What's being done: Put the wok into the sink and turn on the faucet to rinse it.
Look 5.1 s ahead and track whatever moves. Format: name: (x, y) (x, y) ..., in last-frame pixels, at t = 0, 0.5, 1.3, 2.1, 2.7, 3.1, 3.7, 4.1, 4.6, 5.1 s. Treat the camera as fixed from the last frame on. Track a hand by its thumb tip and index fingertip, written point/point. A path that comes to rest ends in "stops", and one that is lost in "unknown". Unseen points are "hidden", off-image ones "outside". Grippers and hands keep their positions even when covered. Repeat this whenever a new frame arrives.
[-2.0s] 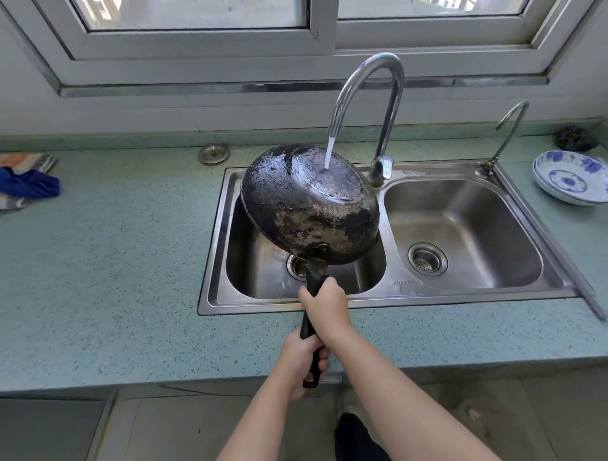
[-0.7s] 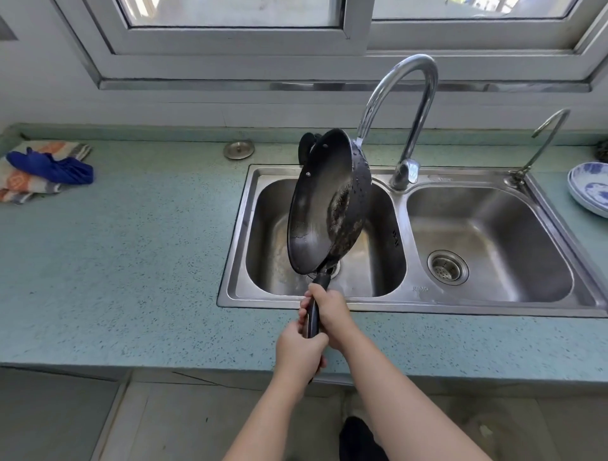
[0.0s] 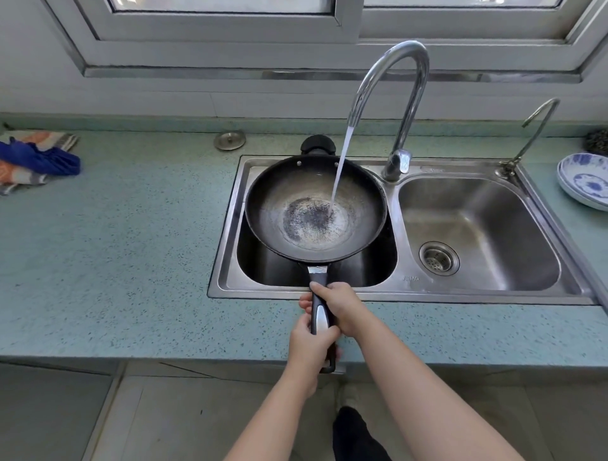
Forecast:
black wok with long handle: (316, 210) (316, 211) (302, 192) (274, 182) (276, 190) (276, 191) (298, 191) (297, 190) (313, 184) (321, 185)
left hand: (338, 331)/(333, 321) (341, 337)/(336, 334) (315, 321)/(314, 321) (297, 333)/(300, 336) (280, 345)/(282, 341) (291, 344)/(292, 345) (297, 350)/(292, 351) (285, 342)/(284, 349) (296, 325)/(295, 334) (309, 325)/(307, 332)
right hand: (309, 284)/(306, 298) (307, 296)/(323, 295) (292, 288)/(297, 287) (273, 290)/(277, 285) (266, 296)/(269, 293) (266, 282)/(272, 293) (267, 284)/(274, 289) (260, 284)/(268, 287) (276, 272)/(284, 275) (287, 272)/(295, 277)

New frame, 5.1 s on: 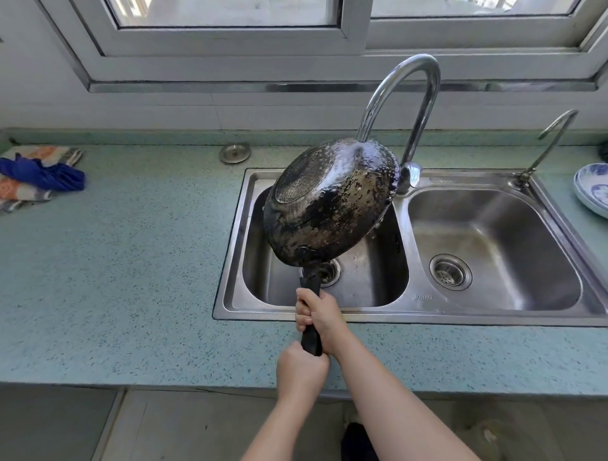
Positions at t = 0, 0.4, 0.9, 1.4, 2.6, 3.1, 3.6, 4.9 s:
black wok with long handle: (330, 202) (331, 203) (329, 203) (333, 205) (339, 207) (338, 206) (335, 208) (316, 208)
left hand: (318, 350)/(316, 358) (324, 352)/(324, 360) (321, 350)/(323, 361) (323, 352)/(324, 362) (328, 353)/(329, 363) (332, 358)/(332, 368) (333, 362)/(331, 370) (320, 366)/(319, 363)
right hand: (295, 293)/(304, 299) (299, 294)/(308, 302) (298, 293)/(305, 301) (304, 299)/(310, 306) (313, 301)/(318, 305) (311, 305)/(317, 310) (309, 307)/(316, 311) (293, 312)/(301, 317)

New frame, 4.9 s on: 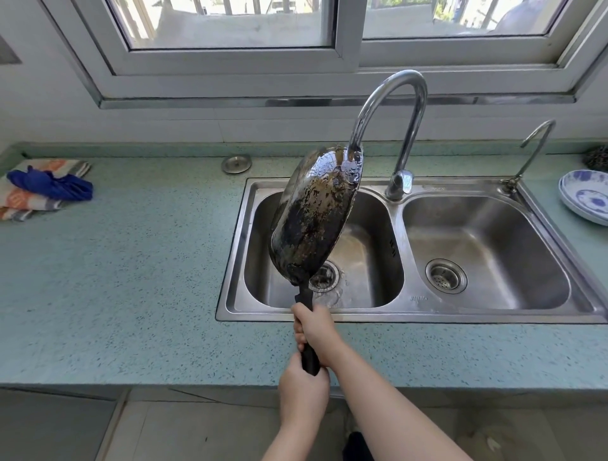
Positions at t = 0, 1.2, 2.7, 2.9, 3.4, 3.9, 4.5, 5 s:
black wok with long handle: (314, 214) (329, 226) (328, 244) stops
left hand: (319, 363)/(318, 360) (362, 361)/(355, 362) (353, 387)/(341, 382) (357, 398)/(342, 375) (354, 346)/(328, 312) (415, 271)/(394, 260) (397, 250)/(383, 224) (395, 241)/(377, 235)
right hand: (293, 312)/(300, 317) (328, 311)/(339, 319) (322, 333)/(336, 337) (323, 334)/(335, 335) (366, 323)/(379, 294) (426, 265)/(432, 256) (403, 214)/(405, 186) (399, 239)/(404, 221)

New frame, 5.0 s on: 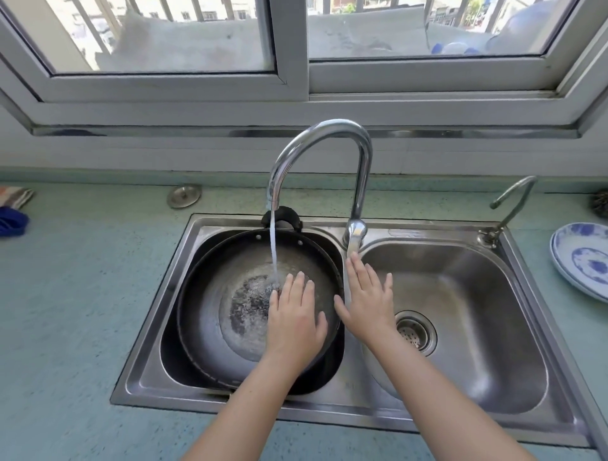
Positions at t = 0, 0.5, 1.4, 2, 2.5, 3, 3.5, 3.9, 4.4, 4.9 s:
black wok with long handle: (258, 310) (258, 310) (250, 316) (251, 319) (253, 320) (250, 317) (247, 309) (241, 311) (239, 308) (237, 306)
left hand: (321, 322)/(310, 305) (283, 362)/(272, 328) outside outside outside outside outside outside outside outside
right hand: (336, 311)/(351, 282) (314, 325)/(332, 287) (230, 454)/outside (212, 451)/(210, 460) (205, 451)/outside (206, 446)/(192, 460) (197, 437)/(199, 442) (192, 437)/(180, 460) (184, 440)/(181, 457) (175, 443)/(177, 456)

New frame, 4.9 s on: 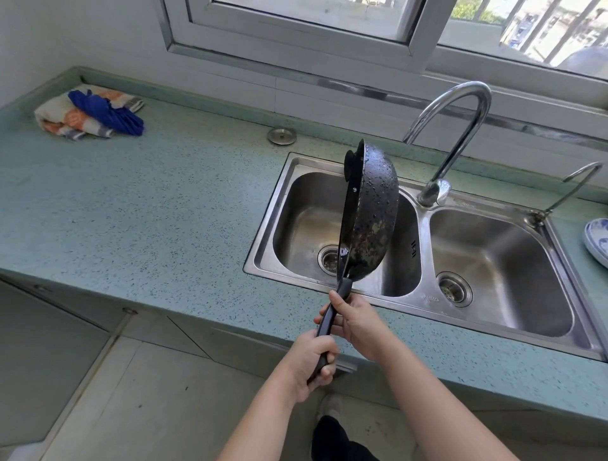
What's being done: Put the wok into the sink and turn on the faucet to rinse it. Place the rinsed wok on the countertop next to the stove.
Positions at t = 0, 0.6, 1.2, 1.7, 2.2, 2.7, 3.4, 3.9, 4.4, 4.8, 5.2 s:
black wok with long handle: (369, 211) (367, 211) (368, 213) (368, 213) (369, 213) (368, 213) (371, 216) (386, 234) (392, 241) (388, 238) (354, 224)
left hand: (337, 351)/(328, 346) (336, 352)/(325, 347) (333, 352)/(324, 348) (335, 353)/(325, 347) (335, 352)/(325, 346) (334, 353)/(324, 348) (343, 353)/(337, 349) (359, 359)/(358, 352) (366, 361)/(363, 355) (378, 355)/(365, 351) (360, 337)/(348, 341)
right hand: (327, 290)/(328, 300) (325, 291)/(327, 299) (325, 291)/(326, 297) (325, 291)/(324, 297) (324, 292)/(324, 297) (323, 291)/(323, 294) (335, 294)/(333, 300) (355, 305)/(349, 315) (360, 310)/(348, 315) (357, 316)/(352, 321) (339, 312)/(345, 322)

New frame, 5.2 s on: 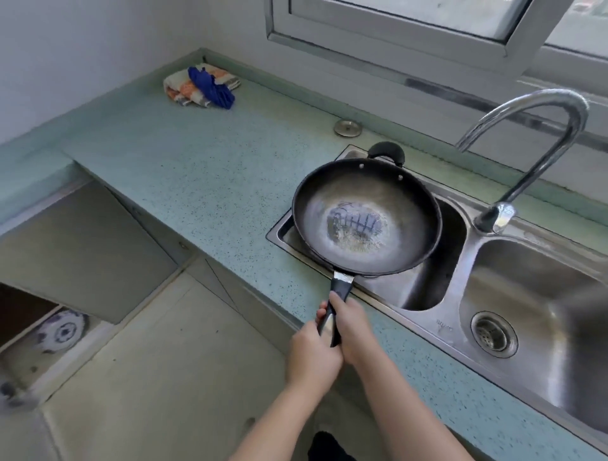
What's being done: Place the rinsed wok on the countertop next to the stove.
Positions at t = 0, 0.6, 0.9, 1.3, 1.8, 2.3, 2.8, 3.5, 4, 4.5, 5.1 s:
black wok with long handle: (367, 218) (250, 212) (126, 247) outside outside hidden hidden hidden hidden hidden hidden
left hand: (336, 323)/(327, 324) (262, 340)/(251, 347) (166, 387)/(160, 396) outside outside unknown
right hand: (329, 296)/(327, 304) (238, 314)/(240, 323) (139, 363)/(134, 377) outside outside unknown

